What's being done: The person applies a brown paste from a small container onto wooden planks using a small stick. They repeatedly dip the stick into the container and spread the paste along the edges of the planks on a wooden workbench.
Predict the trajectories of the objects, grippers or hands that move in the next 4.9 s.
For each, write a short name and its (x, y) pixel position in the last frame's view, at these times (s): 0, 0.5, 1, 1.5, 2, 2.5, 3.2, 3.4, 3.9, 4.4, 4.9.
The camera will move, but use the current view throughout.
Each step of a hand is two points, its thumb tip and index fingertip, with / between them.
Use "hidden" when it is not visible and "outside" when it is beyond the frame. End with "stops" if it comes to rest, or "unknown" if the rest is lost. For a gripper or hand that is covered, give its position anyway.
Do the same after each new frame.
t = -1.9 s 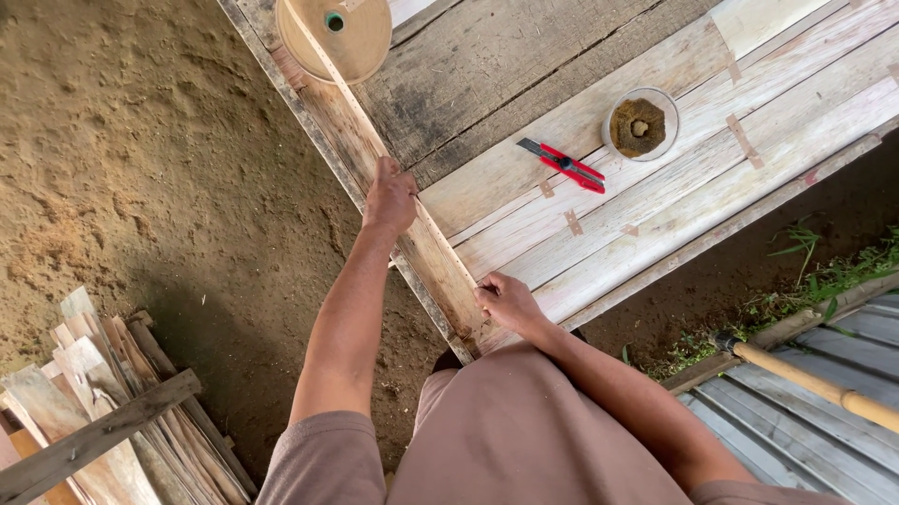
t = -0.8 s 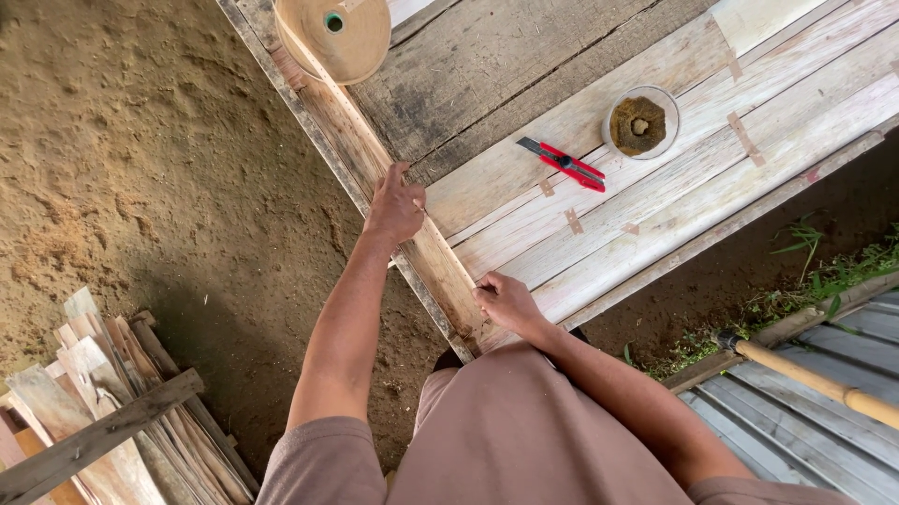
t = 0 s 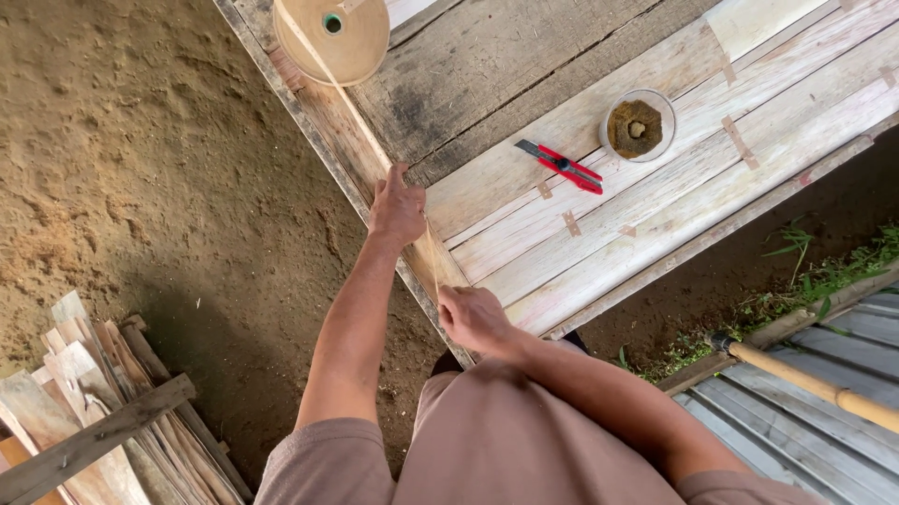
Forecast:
torn brown tape strip: (433, 261) (422, 262) (453, 249) (486, 235) (541, 230) (630, 122) (637, 117) (624, 116) (615, 95) (618, 111) (666, 178)
left hand: (422, 215)/(424, 212) (420, 214)/(426, 204) (412, 221)/(422, 216) (418, 213)/(423, 206) (541, 221)/(541, 225) (641, 121)/(636, 133) (634, 107)/(633, 115) (630, 107)/(622, 109) (638, 182)/(644, 134) (605, 166)/(623, 141) (614, 166)/(628, 141)
right hand: (441, 308)/(444, 313) (420, 310)/(417, 305) (399, 373)/(397, 377) (504, 269)/(504, 267) (546, 246)/(542, 239) (646, 167)/(643, 165) (662, 156)/(664, 141) (646, 161)/(643, 157) (644, 156)/(638, 151) (647, 165)/(652, 171) (700, 206)/(702, 210)

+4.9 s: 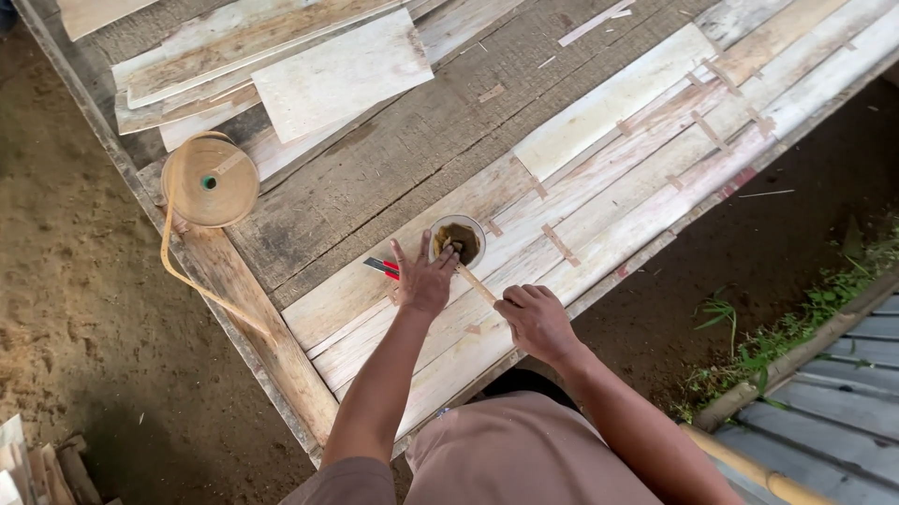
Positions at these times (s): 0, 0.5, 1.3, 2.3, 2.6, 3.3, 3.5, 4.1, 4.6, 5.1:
torn brown tape strip: (479, 286) (476, 301) (444, 285) (448, 291) (450, 294) (398, 319) (385, 330) (365, 358) (319, 390) (329, 391)
left hand: (442, 278)/(456, 255) (428, 277)/(435, 251) (426, 319)/(413, 300) (434, 320)/(433, 323) (438, 322)/(439, 327) (385, 361)/(386, 363) (370, 370)/(372, 372) (347, 407)/(347, 406) (331, 429)/(333, 428) (341, 437)/(341, 436)
right hand: (501, 311)/(502, 314) (541, 320)/(522, 320) (490, 255)/(479, 256) (461, 246)/(471, 244) (460, 254)/(483, 229) (473, 234)/(486, 225) (429, 284)/(433, 276) (383, 325)/(390, 321) (356, 318)/(365, 312) (331, 350)/(335, 344)

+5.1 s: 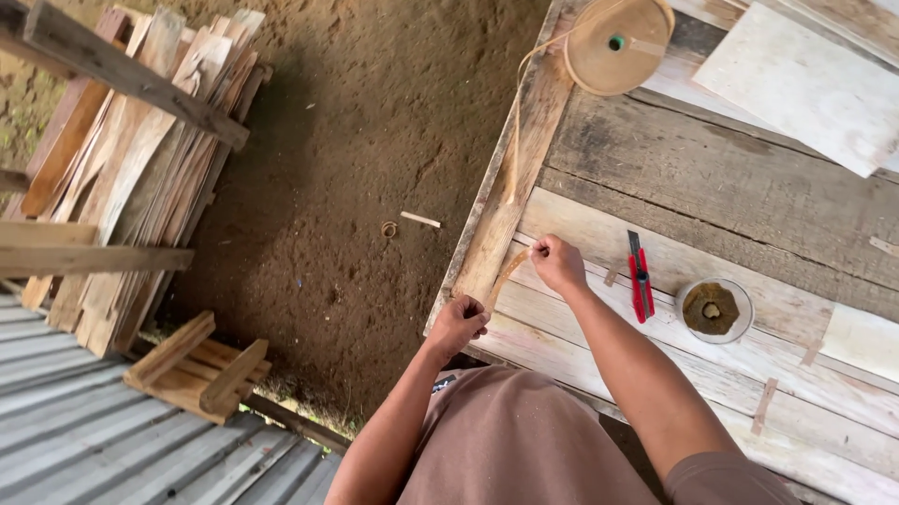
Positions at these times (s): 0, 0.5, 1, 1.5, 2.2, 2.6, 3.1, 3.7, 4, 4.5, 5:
torn brown tape strip: (503, 276) (502, 263) (510, 243) (507, 239) (507, 239) (505, 241) (505, 239) (508, 233) (507, 228) (521, 223) (504, 246)
left hand: (487, 316)/(482, 314) (476, 308)/(463, 306) (488, 295)/(485, 297) (487, 285)/(485, 289) (490, 287)/(490, 288) (490, 292)/(490, 291) (490, 291)/(485, 292) (491, 288)/(482, 290) (485, 283)/(487, 259) (500, 257)/(527, 218) (495, 287)/(524, 220)
right hand: (531, 252)/(533, 250) (528, 224)/(531, 224) (536, 209)/(539, 209) (527, 204)/(532, 204) (528, 202)/(532, 205) (529, 204)/(533, 206) (530, 203)/(533, 206) (527, 202)/(546, 187) (532, 199)/(548, 190) (535, 210)/(549, 200) (526, 212)/(551, 202)

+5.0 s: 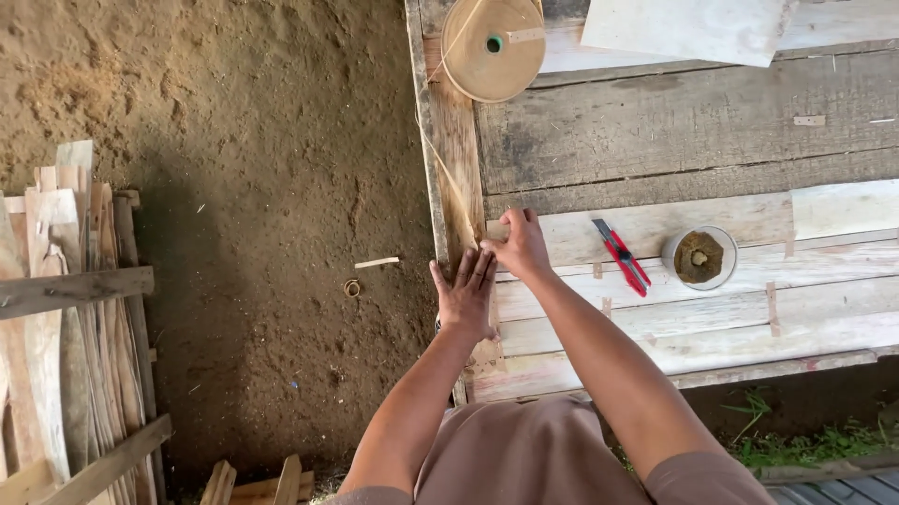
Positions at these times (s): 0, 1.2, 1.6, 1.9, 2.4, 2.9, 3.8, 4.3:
left hand: (499, 340)/(492, 261) (492, 338)/(491, 261) (488, 338)/(491, 262) (473, 321)/(494, 263) (487, 295)/(488, 261) (483, 276)/(488, 247) (495, 278)/(489, 237) (487, 277)/(489, 238)
right hand: (485, 242)/(505, 222) (494, 296)/(510, 285) (492, 314)/(513, 310) (495, 330)/(513, 326) (488, 340)/(492, 300) (488, 341)/(489, 296) (486, 342)/(489, 309) (487, 341)/(491, 294)

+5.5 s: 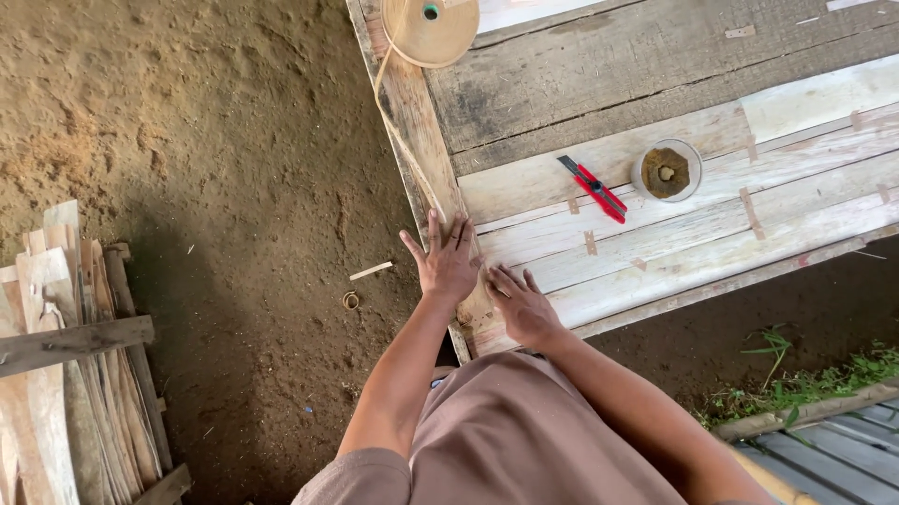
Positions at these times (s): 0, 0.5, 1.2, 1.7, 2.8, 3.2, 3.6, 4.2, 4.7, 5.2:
brown paper tape roll: (430, 20) (430, 20) (430, 20) (430, 20) (452, 3) outside outside outside outside outside
torn brown tape strip: hidden hidden hidden hidden hidden hidden (664, 75) (660, 50) (701, 46) (715, 77)
left hand: (480, 258)/(467, 223) (482, 239)/(466, 197) (474, 234)/(462, 195) (479, 255)/(470, 216) (656, 220)/(657, 182) (672, 136)/(641, 122) (610, 64)/(606, 48) (607, 44)/(600, 40) (600, 67)/(608, 56) (608, 68)/(603, 71)
right hand: (499, 307)/(482, 285) (490, 303)/(485, 287) (497, 310)/(485, 282) (495, 320)/(484, 289) (621, 171)/(617, 171) (687, 108)/(683, 111) (707, 88)/(699, 92) (737, 27)/(733, 29) (639, 51)/(632, 40) (643, 66)/(646, 58)

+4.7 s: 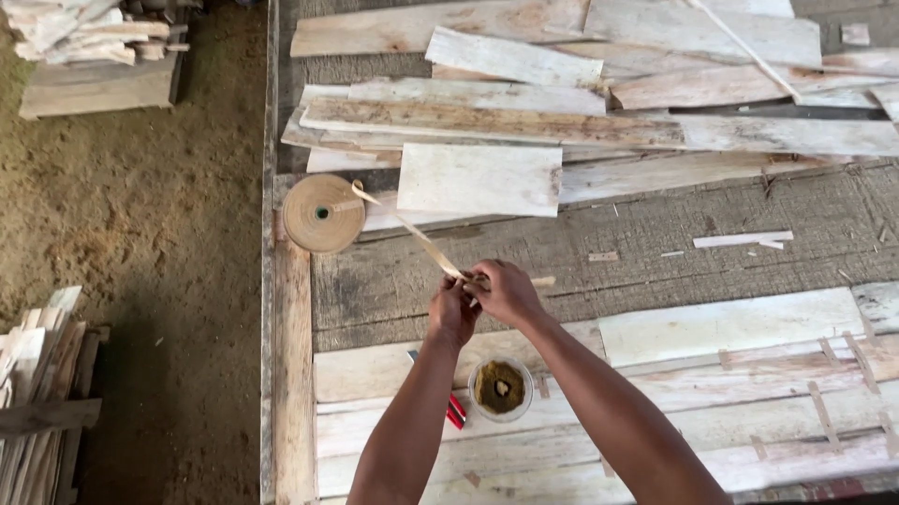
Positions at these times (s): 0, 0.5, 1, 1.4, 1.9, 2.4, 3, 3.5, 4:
torn brown tape strip: (539, 282) (552, 311) hidden hidden hidden hidden (522, 343) (526, 414) (525, 417)
left hand: (457, 282)/(465, 273) (465, 284)/(466, 283) (464, 287)/(468, 280) (473, 292)/(466, 298) (470, 291)/(471, 297) (460, 293)/(473, 297) (436, 332)/(429, 328) (408, 375)/(420, 381) (419, 384)/(427, 385)
right hand: (469, 284)/(469, 271) (473, 297)/(475, 291) (470, 301)/(475, 300) (475, 303)/(482, 303) (473, 303)/(475, 302) (465, 317)/(467, 308) (522, 330)/(523, 319) (536, 373)/(551, 348) (537, 386)/(549, 357)

